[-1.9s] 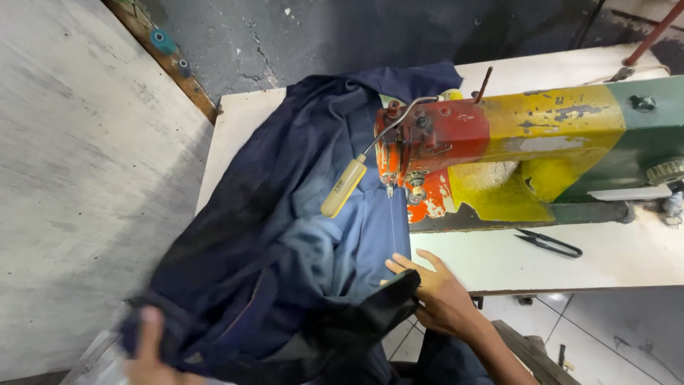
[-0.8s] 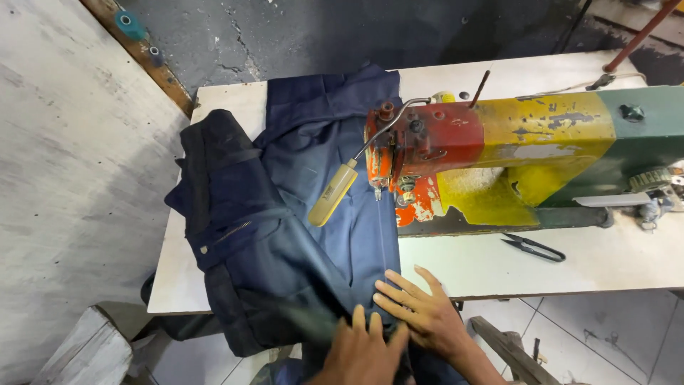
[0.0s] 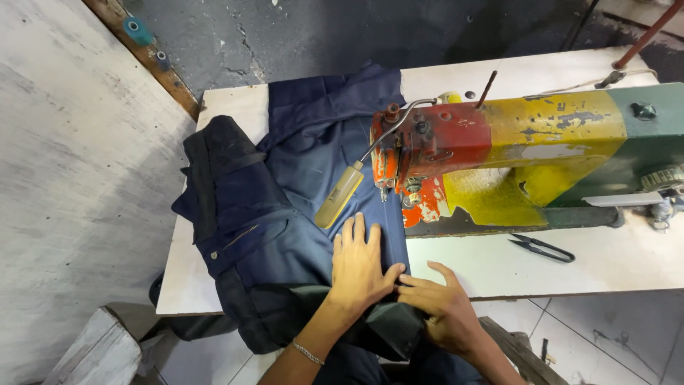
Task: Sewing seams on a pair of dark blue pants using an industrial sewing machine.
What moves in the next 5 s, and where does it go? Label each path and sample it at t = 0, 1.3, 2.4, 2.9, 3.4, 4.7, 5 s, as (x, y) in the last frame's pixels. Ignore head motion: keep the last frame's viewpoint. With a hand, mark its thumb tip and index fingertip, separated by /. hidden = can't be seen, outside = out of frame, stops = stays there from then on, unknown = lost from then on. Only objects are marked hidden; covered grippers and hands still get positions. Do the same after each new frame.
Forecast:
dark blue pants: (299, 214) (287, 211) (278, 225) (279, 228) (286, 224) stops
left hand: (402, 266)/(377, 231) (333, 295)/(326, 284) (330, 338)/(335, 320) (390, 303)/(375, 293) (363, 211)/(352, 182) (362, 238)/(355, 217) (397, 283)/(396, 253)
right hand: (421, 303)/(398, 302) (406, 259)/(383, 246) (353, 319)/(352, 306) (391, 306)/(386, 297) (412, 307)/(406, 303) (404, 335)/(401, 322) (383, 337)/(387, 334)

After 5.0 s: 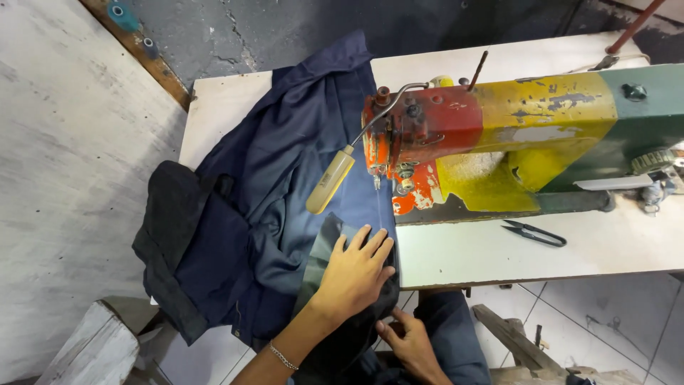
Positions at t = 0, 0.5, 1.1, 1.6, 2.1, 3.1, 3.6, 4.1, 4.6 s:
dark blue pants: (278, 209) (274, 217) (280, 214) (282, 206) (282, 207) (278, 202) (274, 197) (274, 191) (272, 192)
left hand: (391, 268)/(390, 239) (402, 284)/(401, 247) (373, 261)/(364, 230) (379, 266)/(379, 244) (380, 273)/(378, 245) (375, 250)/(375, 223) (373, 232)/(373, 201) (373, 226)/(372, 196) (370, 212)/(369, 182)
right hand: (378, 322)/(382, 320) (396, 331)/(411, 349) (387, 259)/(393, 245) (391, 275)/(400, 258) (386, 280)/(392, 254) (386, 256)/(388, 231) (385, 236)/(388, 208) (385, 233)/(384, 202) (387, 220)/(387, 186)

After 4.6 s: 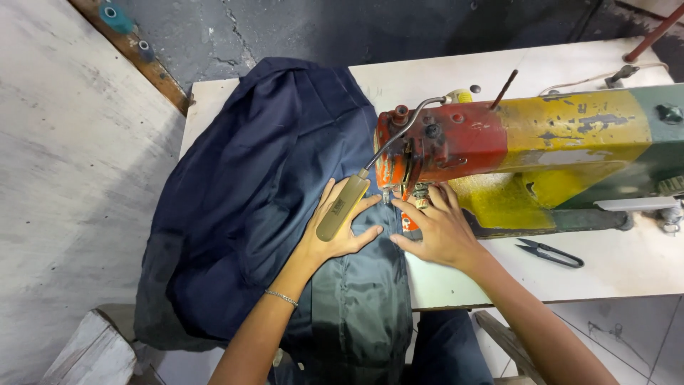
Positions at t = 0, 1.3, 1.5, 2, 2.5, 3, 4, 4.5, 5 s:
dark blue pants: (276, 209) (281, 232) (273, 223) (305, 188) (295, 197) (286, 195) (281, 192) stops
left hand: (379, 231)/(379, 200) (158, 289)/(134, 287) (129, 271)/(120, 280) (209, 146)/(169, 121) (391, 259)/(376, 230) (393, 246)/(393, 229) (384, 253)/(391, 231) (381, 258)/(390, 235) (383, 285)/(389, 243)
right hand: (396, 238)/(397, 203) (422, 244)/(396, 237) (399, 261)/(390, 240) (404, 280)/(383, 253) (405, 300)/(387, 279) (392, 301)/(378, 290) (386, 300)/(372, 288) (387, 290)/(373, 281) (459, 270)/(468, 250)

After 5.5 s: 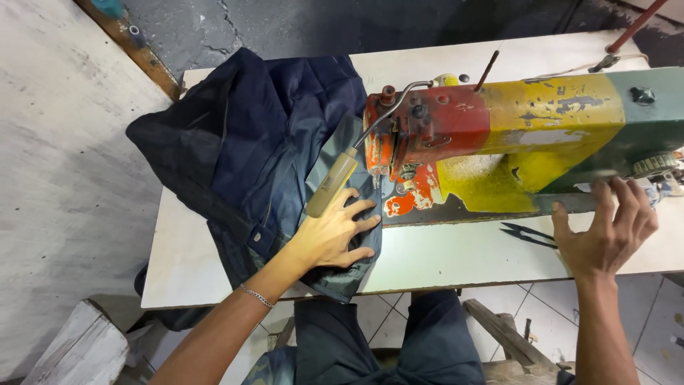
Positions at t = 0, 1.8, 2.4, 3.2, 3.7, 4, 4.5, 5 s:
dark blue pants: (269, 171) (264, 178) (236, 203) (240, 214) (248, 212) (251, 215) (271, 224) (266, 232)
black thread snips: (531, 235) (531, 235) (434, 237) (462, 210) (422, 198) stops
left hand: (373, 254)/(377, 217) (366, 254)/(366, 218) (341, 236)/(330, 182) (370, 281)/(352, 238) (341, 205)/(343, 188) (363, 181)/(343, 136) (334, 171)/(323, 133) (224, 228)/(193, 208)
right hand: (561, 200)/(597, 180) (654, 194)/(660, 205) (427, 240)/(431, 231) (462, 215)/(470, 213) (392, 251)/(386, 236) (370, 295)/(352, 284) (413, 296)/(393, 275) (378, 241)/(381, 229)

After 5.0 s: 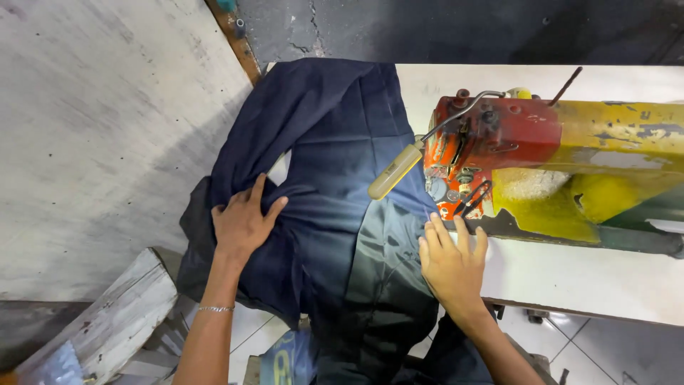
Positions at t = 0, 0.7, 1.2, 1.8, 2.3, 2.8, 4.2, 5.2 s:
dark blue pants: (321, 209) (321, 198) (327, 197) (332, 195) (330, 211) (363, 264) (404, 278) (391, 269)
left hand: (286, 198)/(262, 178) (280, 206)/(281, 212) (279, 204)/(276, 205) (274, 226)/(255, 223) (388, 166)/(387, 133) (374, 168)/(359, 137) (449, 262)/(436, 212) (423, 223)/(415, 184)
right hand: (423, 236)/(428, 226) (423, 227)/(436, 227) (420, 223)/(427, 223) (428, 232)/(433, 233) (403, 348)/(397, 323) (537, 338)/(536, 318) (473, 186)/(483, 168) (435, 228)/(448, 190)

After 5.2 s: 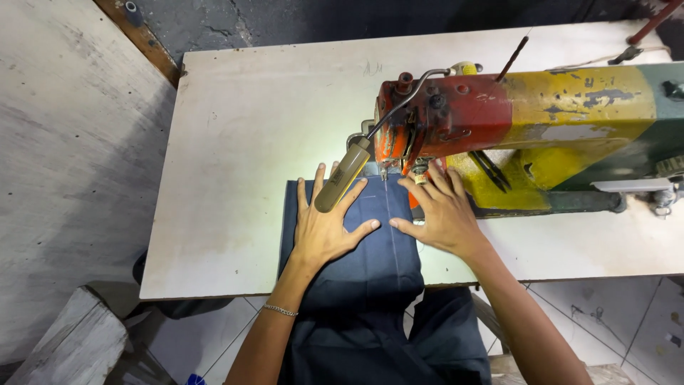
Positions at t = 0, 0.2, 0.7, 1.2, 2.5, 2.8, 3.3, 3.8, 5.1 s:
dark blue pants: (353, 278) (355, 276) (354, 274) (355, 275) (352, 272) (351, 275) (349, 271) (349, 265) (352, 260)
left hand: (379, 224)/(365, 182) (379, 224)/(364, 181) (379, 224)/(365, 181) (377, 220)/(364, 179) (393, 245)/(382, 209) (396, 245)/(381, 206) (393, 232)/(379, 194) (395, 219)/(377, 175) (392, 229)/(373, 188)
right hand: (392, 224)/(401, 182) (393, 226)/(400, 184) (392, 227)/(400, 184) (391, 224)/(400, 184) (387, 251)/(396, 224) (385, 255)/(396, 221) (387, 253)/(389, 219) (388, 248)/(392, 215) (389, 250)/(394, 224)

